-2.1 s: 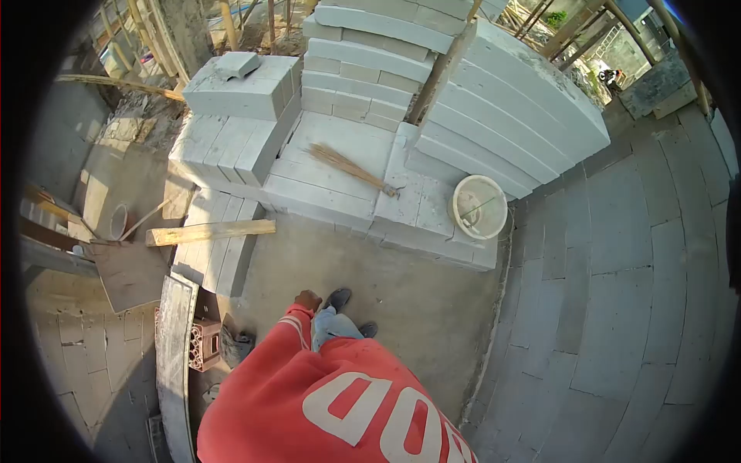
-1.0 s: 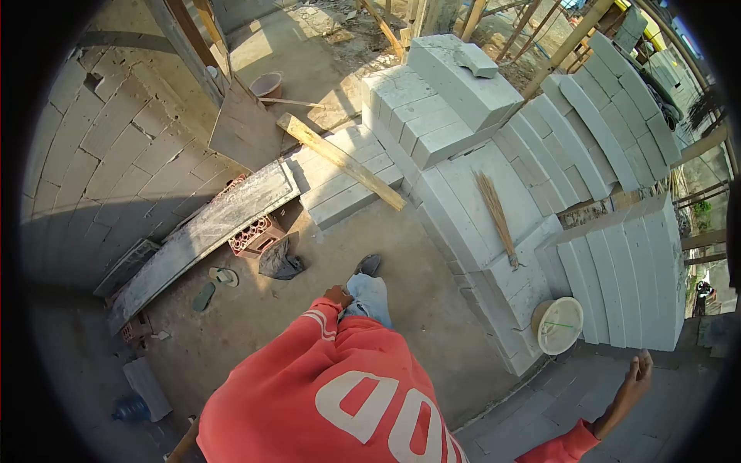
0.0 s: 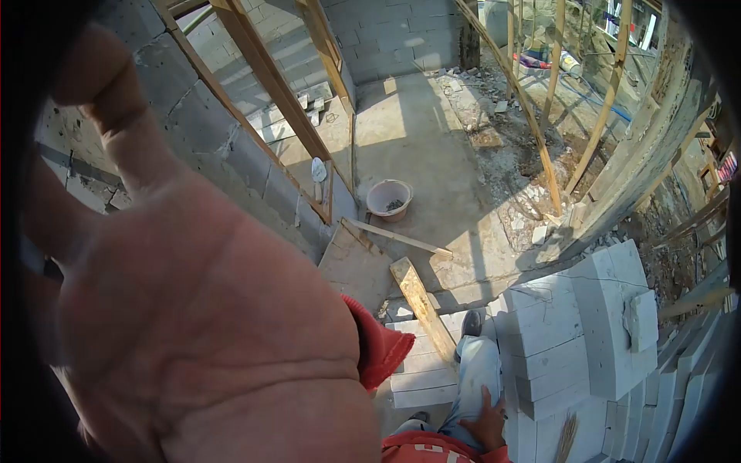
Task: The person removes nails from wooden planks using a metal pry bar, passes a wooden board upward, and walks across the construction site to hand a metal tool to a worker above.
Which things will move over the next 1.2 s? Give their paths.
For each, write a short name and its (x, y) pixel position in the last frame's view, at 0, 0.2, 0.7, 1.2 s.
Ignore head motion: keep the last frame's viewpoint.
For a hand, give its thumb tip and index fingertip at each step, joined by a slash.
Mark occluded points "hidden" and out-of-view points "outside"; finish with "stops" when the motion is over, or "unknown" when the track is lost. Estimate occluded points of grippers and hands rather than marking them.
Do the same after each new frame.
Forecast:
right hand: (459, 420)/(488, 382) (495, 363)/(513, 335) (529, 281)/(533, 281) unknown

